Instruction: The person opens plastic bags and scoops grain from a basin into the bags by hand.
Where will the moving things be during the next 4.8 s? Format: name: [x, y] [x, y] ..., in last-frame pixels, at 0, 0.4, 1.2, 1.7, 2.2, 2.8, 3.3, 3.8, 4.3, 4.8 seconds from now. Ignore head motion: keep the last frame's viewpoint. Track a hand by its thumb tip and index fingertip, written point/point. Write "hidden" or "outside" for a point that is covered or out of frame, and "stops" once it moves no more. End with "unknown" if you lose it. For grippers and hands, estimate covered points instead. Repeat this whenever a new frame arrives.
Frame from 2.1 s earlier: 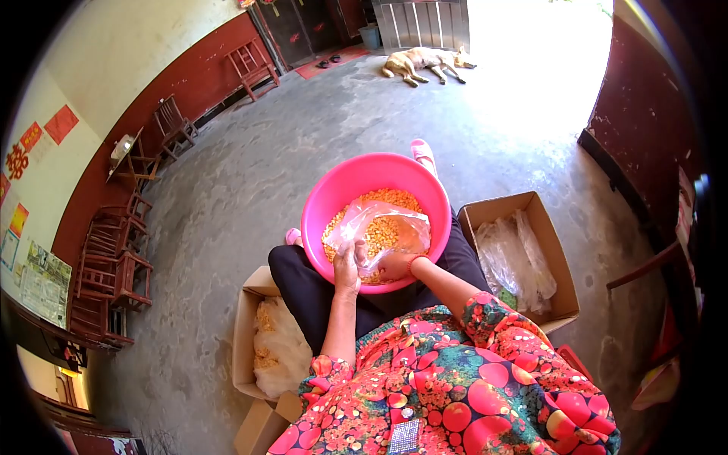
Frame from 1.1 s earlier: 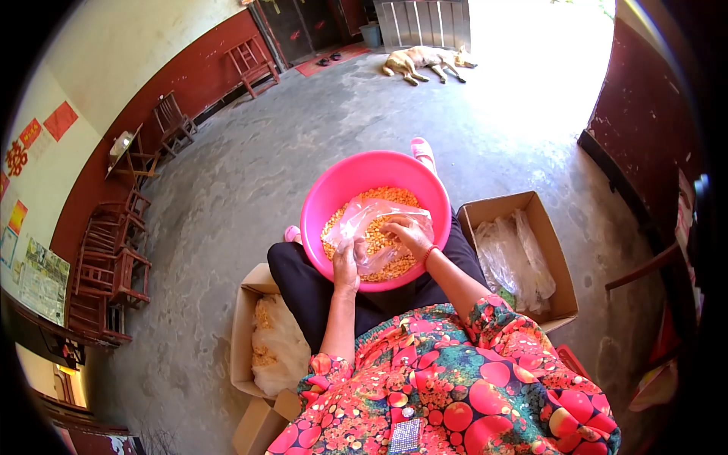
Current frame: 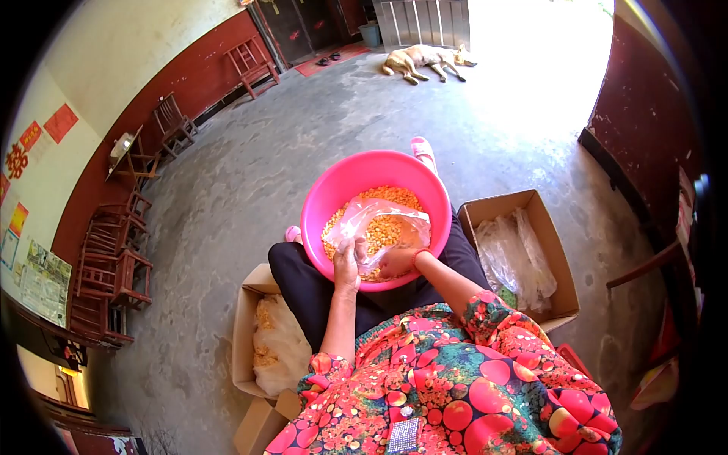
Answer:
right hand: [382, 275]/[385, 273] [393, 228]/[389, 235] [392, 266]/[389, 260] [380, 277]/[380, 270] [384, 259]/[386, 264] [389, 240]/[389, 240] [378, 279]/[382, 269] [384, 263]/[392, 266] [389, 236]/[387, 221] [420, 230]/[420, 224]

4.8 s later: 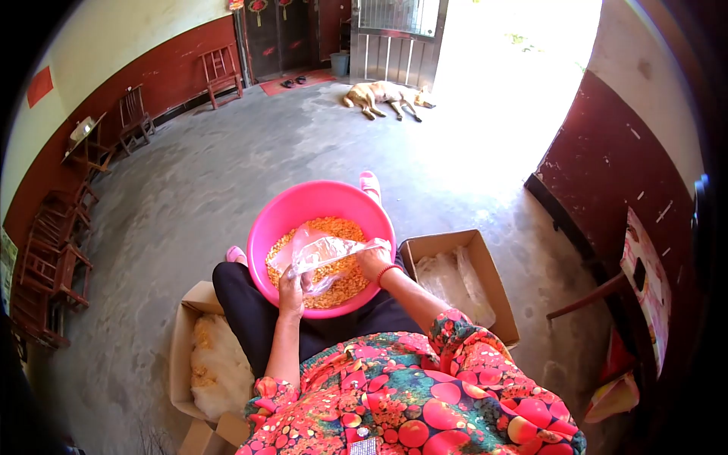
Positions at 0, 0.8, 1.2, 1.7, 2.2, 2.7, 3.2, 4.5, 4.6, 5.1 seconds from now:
clear plastic bag: [318, 253] [297, 235] [298, 205] [313, 241] [315, 248] [312, 248] [305, 252] [315, 253] [313, 252] [308, 254]
left hand: [300, 266]/[306, 271] [258, 228]/[267, 228] [255, 182]/[265, 182] [290, 244]/[288, 238] [284, 242]/[297, 247] [287, 262]/[298, 264] [279, 263]/[296, 269] [302, 269]/[298, 261] [296, 267]/[296, 261] [288, 265]/[295, 262]
right hand: [364, 262]/[364, 256] [333, 208]/[328, 208] [336, 167]/[332, 170] [321, 270]/[319, 271] [310, 295]/[305, 287] [324, 288]/[328, 293] [308, 241]/[306, 240] [326, 296]/[328, 295] [325, 292]/[326, 296] [316, 246]/[314, 249]

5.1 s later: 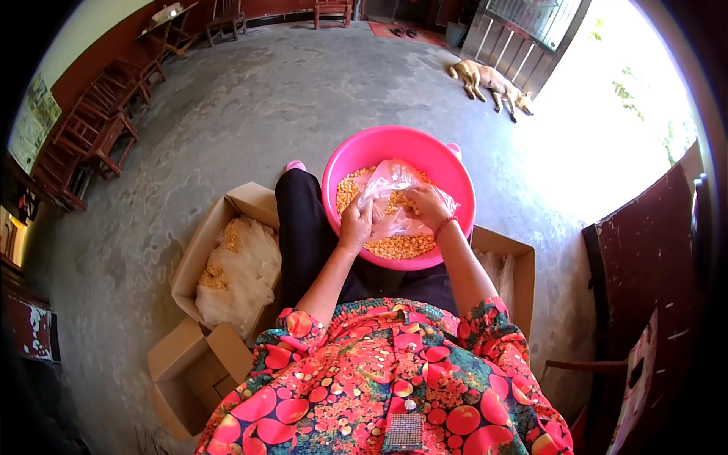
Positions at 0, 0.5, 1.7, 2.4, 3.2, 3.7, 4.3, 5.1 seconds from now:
right hand: [404, 193]/[399, 195] [393, 240]/[391, 236] [407, 207]/[405, 197] [379, 244]/[377, 232] [392, 240]/[391, 244] [402, 190]/[401, 189] [376, 252]/[378, 245] [399, 205]/[396, 194]

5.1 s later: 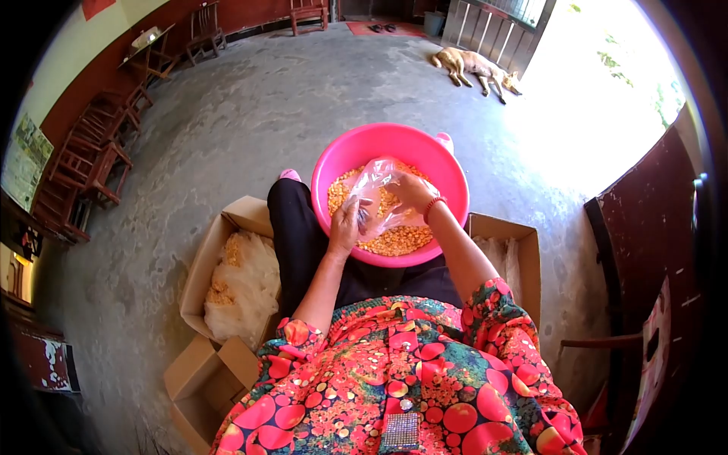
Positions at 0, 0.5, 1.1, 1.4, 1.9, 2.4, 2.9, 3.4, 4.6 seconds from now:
clear plastic bag: [386, 196] [393, 198] [388, 190] [401, 203] [315, 225] [376, 229] [414, 236] [422, 259] [423, 233]
left hand: [356, 200]/[369, 206] [356, 205]/[359, 204] [341, 181]/[340, 167] [398, 211]/[377, 163] [393, 247]/[388, 213] [369, 220]/[374, 210] [405, 232]/[412, 216] [395, 247]/[384, 197] [413, 265]/[419, 261]
right hand: [389, 203]/[385, 191] [446, 213]/[443, 215] [405, 176]/[401, 155] [402, 182]/[401, 174] [340, 229]/[333, 219] [393, 241]/[384, 224] [379, 271]/[380, 233] [387, 277]/[388, 250] [428, 223]/[408, 206]

